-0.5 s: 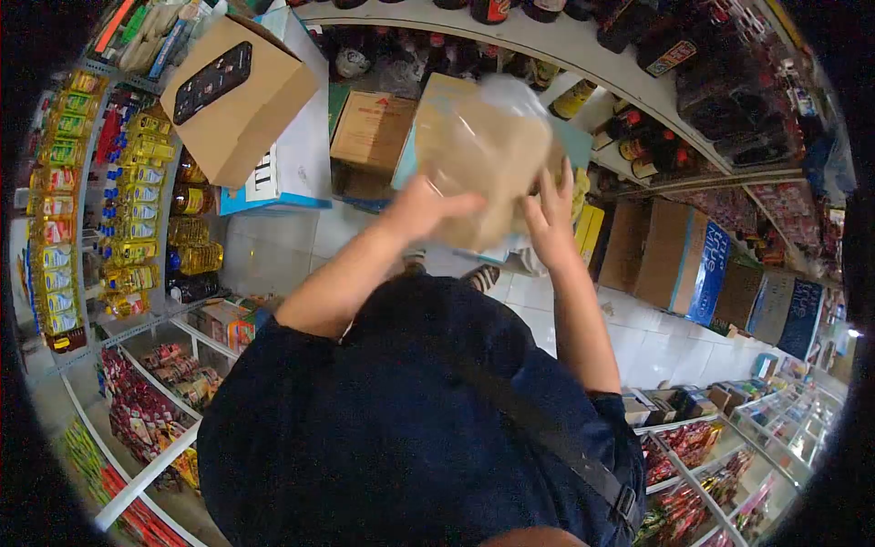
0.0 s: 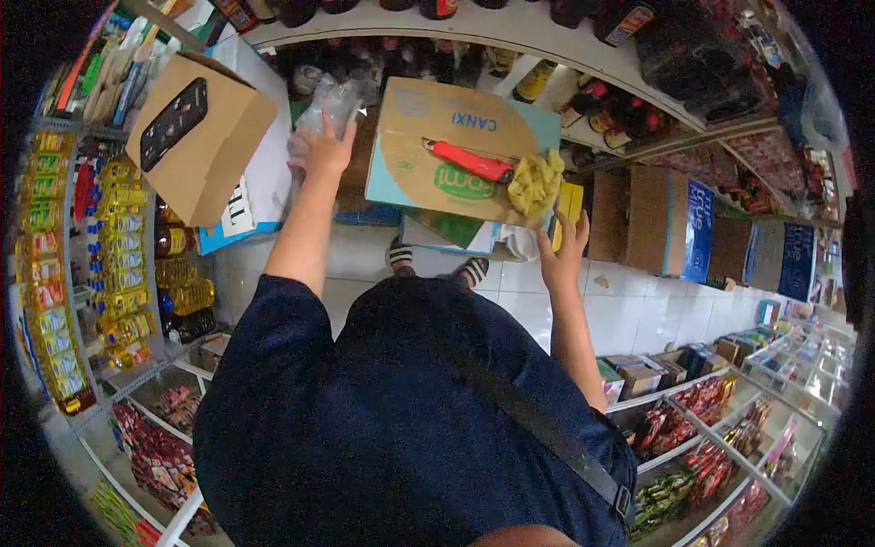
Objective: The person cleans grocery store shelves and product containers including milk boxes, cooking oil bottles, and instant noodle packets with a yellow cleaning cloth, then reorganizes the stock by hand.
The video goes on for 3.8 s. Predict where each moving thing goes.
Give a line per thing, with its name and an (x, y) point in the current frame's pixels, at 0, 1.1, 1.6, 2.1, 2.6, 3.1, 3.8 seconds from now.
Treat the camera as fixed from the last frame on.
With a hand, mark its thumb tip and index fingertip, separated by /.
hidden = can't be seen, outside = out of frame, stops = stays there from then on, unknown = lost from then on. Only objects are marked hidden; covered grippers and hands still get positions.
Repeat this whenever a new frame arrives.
red utility knife: (468, 160) (468, 160) (468, 160) (466, 156) (430, 153) (430, 156) (439, 157)
yellow cleaning cloth: (535, 185) (519, 158) (523, 156) (536, 195) (546, 197) (544, 200) (506, 172)
left hand: (350, 127)/(322, 113) (428, 198)/(424, 163) (425, 197)/(428, 163) (487, 216)/(494, 195) (420, 170)/(416, 163) (434, 164)/(416, 174) (424, 172)/(413, 155)
right hand: (540, 233)/(560, 212) (514, 184)/(512, 160) (516, 178)/(516, 154) (518, 220)/(526, 195) (519, 223)/(530, 197) (522, 227)/(529, 200) (496, 200)/(491, 176)

